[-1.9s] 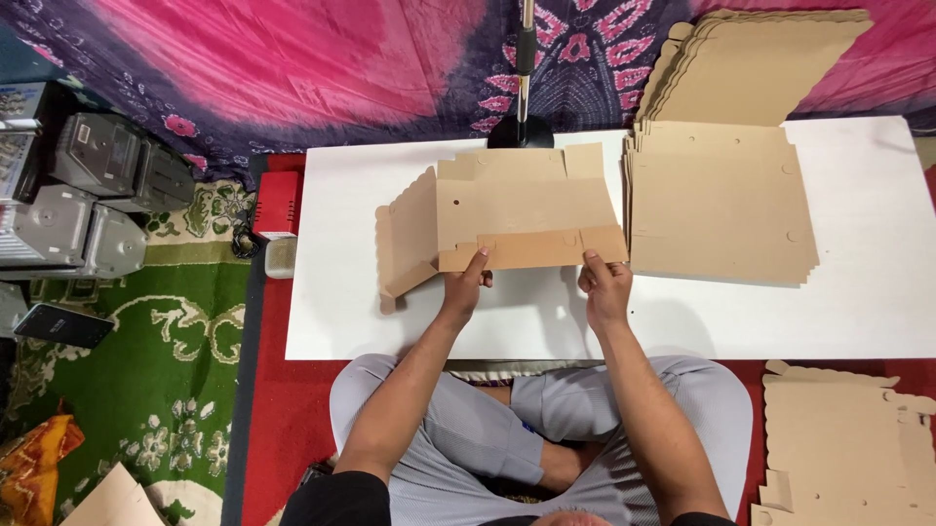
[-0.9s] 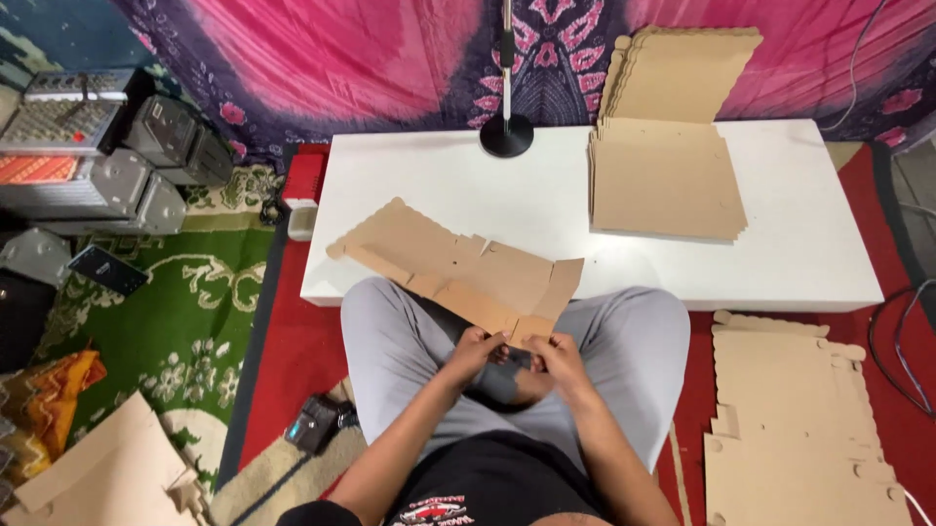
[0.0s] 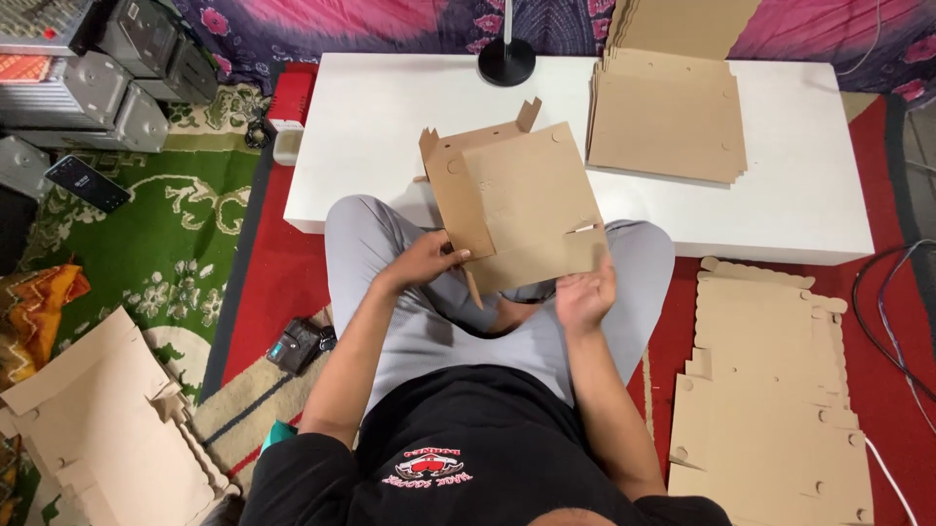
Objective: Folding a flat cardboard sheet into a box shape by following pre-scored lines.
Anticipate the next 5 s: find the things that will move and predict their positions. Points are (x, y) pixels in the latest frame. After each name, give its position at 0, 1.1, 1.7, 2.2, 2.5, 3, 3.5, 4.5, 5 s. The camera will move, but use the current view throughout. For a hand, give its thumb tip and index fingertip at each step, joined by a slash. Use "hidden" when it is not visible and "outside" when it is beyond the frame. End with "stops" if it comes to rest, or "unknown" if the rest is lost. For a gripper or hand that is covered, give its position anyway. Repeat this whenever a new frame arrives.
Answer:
brown die-cut cardboard box blank: (519, 202) (506, 122) (495, 118) (488, 112) (490, 114) (489, 114) (485, 118) (497, 110) (512, 113)
left hand: (473, 253)/(472, 251) (452, 155)/(449, 153) (455, 155)/(435, 148) (506, 205)/(499, 195) (499, 202)/(498, 201) (501, 205)/(494, 205) (504, 207)/(497, 209) (501, 194)/(516, 185) (503, 194)/(518, 186)
right hand: (607, 254)/(595, 226) (518, 182)/(511, 189) (492, 192)/(499, 206) (500, 186)/(506, 202) (500, 187)/(508, 202) (507, 182)/(510, 192) (516, 181)/(520, 181) (514, 175)/(517, 163) (519, 174)/(550, 131)

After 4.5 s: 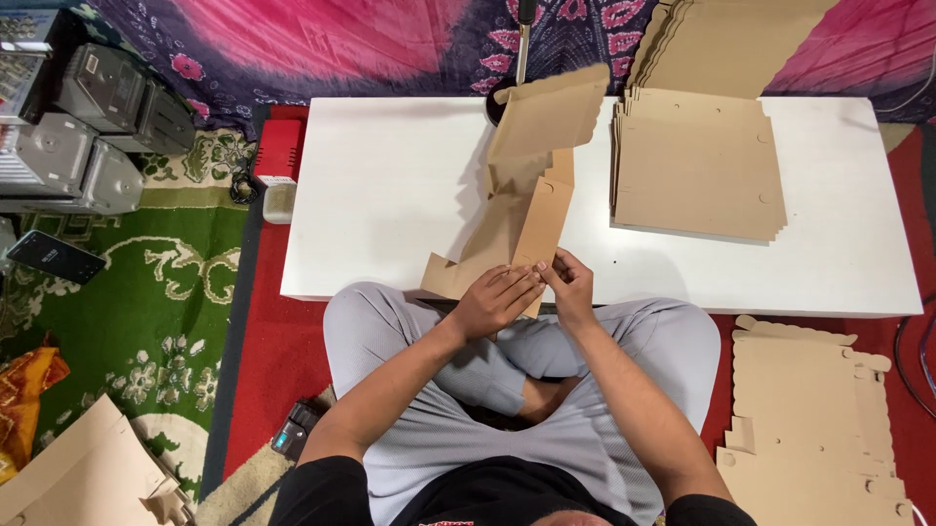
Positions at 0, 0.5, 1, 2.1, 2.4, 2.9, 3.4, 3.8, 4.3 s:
brown die-cut cardboard box blank: (519, 193) (538, 202) (554, 195) (567, 197) (566, 201) (563, 204) (559, 199) (558, 200) (568, 202)
left hand: (529, 295)/(546, 285) (535, 304)/(552, 295) (528, 291)/(551, 283) (506, 267)/(451, 231) (508, 273)/(491, 252) (519, 279)/(493, 255) stops
right hand: (539, 261)/(541, 245) (547, 267)/(579, 213) (558, 264)/(605, 212) (554, 250)/(563, 239) (547, 259)/(558, 247) (521, 280)/(526, 276) (585, 238)/(591, 247) (545, 254)/(555, 260) (583, 236)/(590, 240)

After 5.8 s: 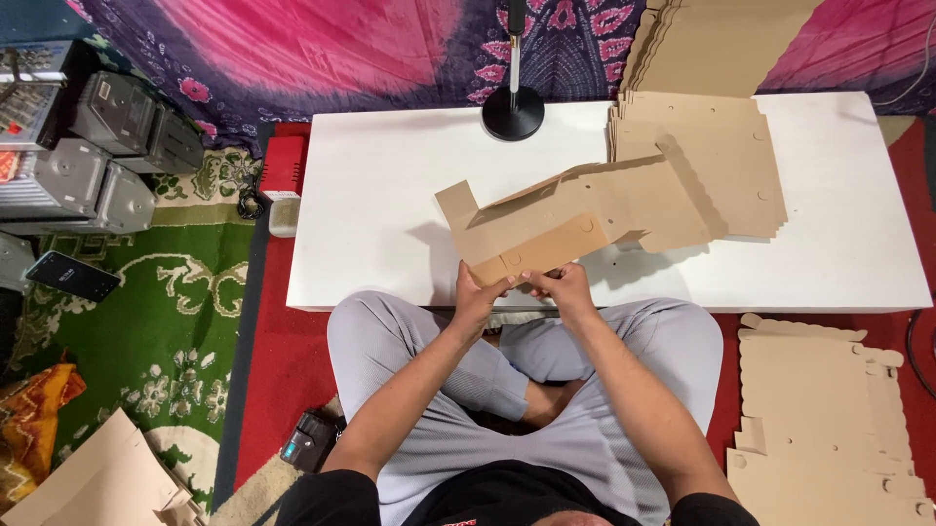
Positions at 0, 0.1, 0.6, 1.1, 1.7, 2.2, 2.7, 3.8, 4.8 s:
left hand: (514, 278)/(486, 256) (516, 276)/(488, 256) (512, 278)/(484, 259) (517, 276)/(490, 257) (513, 276)/(485, 258) (515, 277)/(488, 259) (514, 281)/(490, 263) (516, 283)/(493, 263) (521, 281)/(518, 284)
right hand: (522, 276)/(531, 275) (532, 266)/(541, 269) (576, 240)/(582, 253) (532, 267)/(542, 269) (531, 267)/(541, 272) (575, 243)/(582, 252) (512, 283)/(521, 287) (524, 274)/(536, 280) (525, 272)/(536, 272)

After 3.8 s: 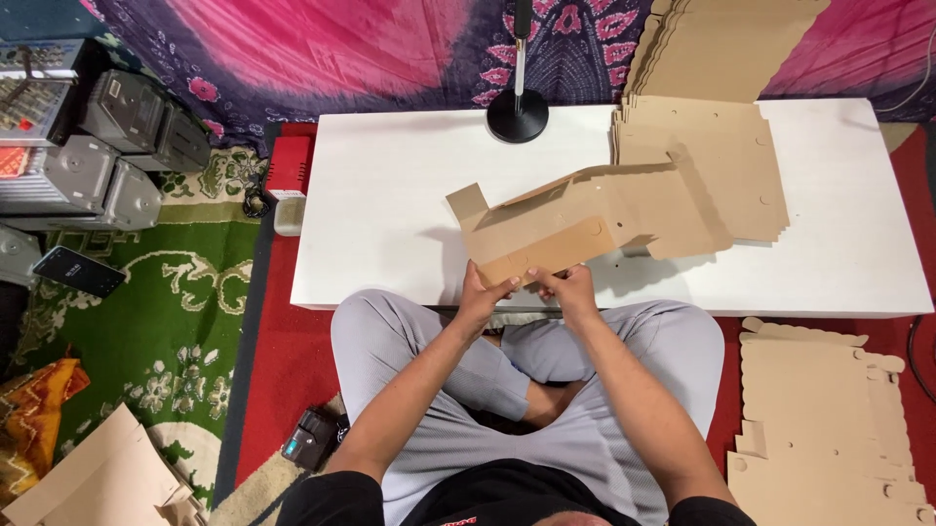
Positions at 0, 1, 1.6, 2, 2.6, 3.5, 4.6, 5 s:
left hand: (517, 279)/(495, 259) (523, 277)/(520, 280) (529, 282)/(522, 284) (532, 288)/(526, 289) (534, 288)/(525, 292) (525, 279)/(519, 284) stops
right hand: (526, 270)/(538, 276) (527, 268)/(537, 269) (522, 278)/(535, 274) (523, 280)/(536, 278) (520, 273)/(535, 272) (522, 269)/(534, 274) (526, 262)/(538, 296) (530, 260)/(541, 297)

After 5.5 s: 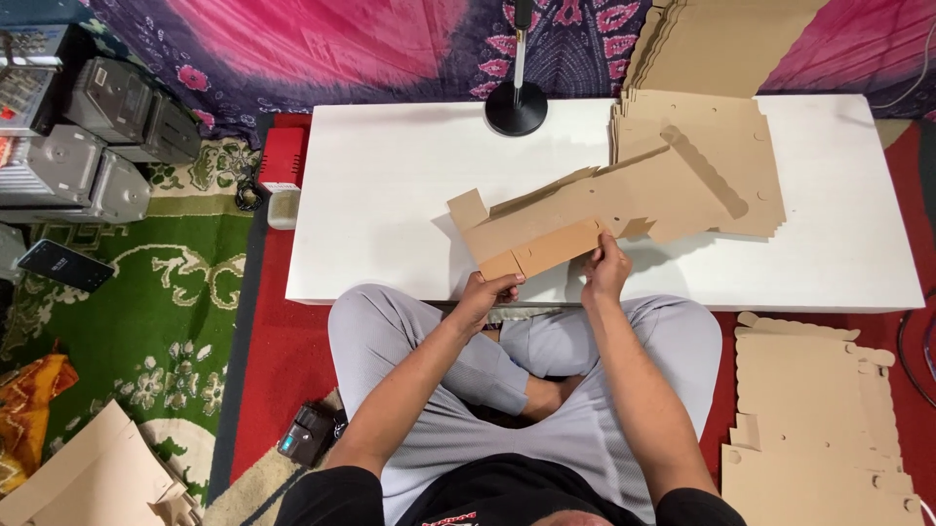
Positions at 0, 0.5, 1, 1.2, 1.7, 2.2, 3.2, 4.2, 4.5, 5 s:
brown die-cut cardboard box blank: (591, 205) (589, 211) (566, 231) (563, 234) (561, 230) (558, 230) (533, 239) (511, 236) (509, 236) (498, 242)
left hand: (525, 278)/(519, 282) (488, 259)/(498, 265) (509, 262)/(519, 274) (506, 263)/(514, 277) (503, 261)/(509, 275) (501, 261)/(508, 275) (520, 271)/(522, 283) (505, 267)/(510, 277) (503, 264)/(508, 276) (524, 274)/(526, 285)
right hand: (604, 230)/(594, 259) (592, 234)/(584, 262) (541, 251)/(542, 282) (537, 253)/(539, 282) (549, 246)/(552, 270) (555, 238)/(558, 274) (539, 255)/(543, 281) (545, 253)/(547, 255) (540, 257)/(542, 273) (526, 267)/(530, 276)

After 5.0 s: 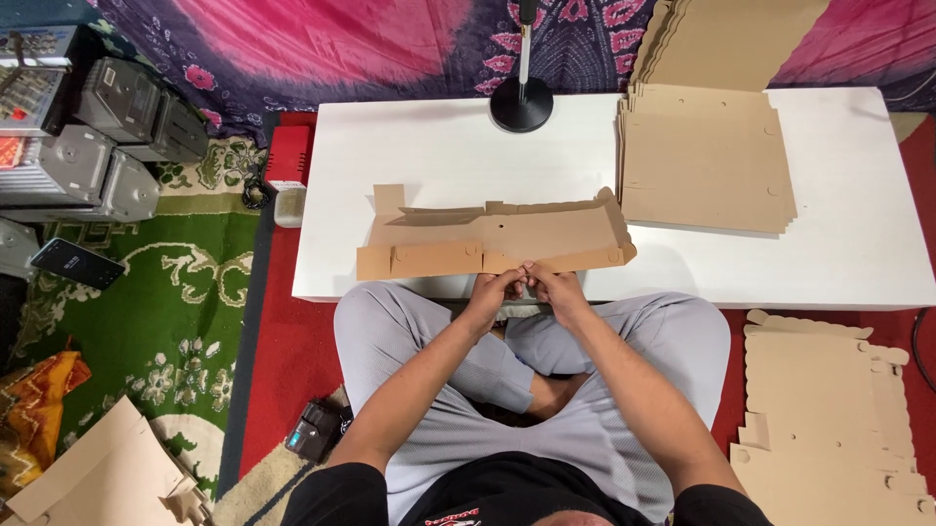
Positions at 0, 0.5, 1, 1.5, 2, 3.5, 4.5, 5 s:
brown die-cut cardboard box blank: (499, 237) (482, 229) (474, 231) stops
left hand: (525, 269)/(527, 280) (508, 259)/(513, 269) (501, 258)/(506, 268) (502, 260)/(507, 269) (500, 260)/(505, 268) (495, 254)/(500, 269) stops
right hand: (527, 263)/(531, 272) (567, 239)/(567, 266) (590, 232)/(582, 250) (613, 226)/(580, 252) (604, 226)/(589, 245) (594, 236)/(585, 249) (586, 232)/(578, 248) (582, 235)/(581, 252)

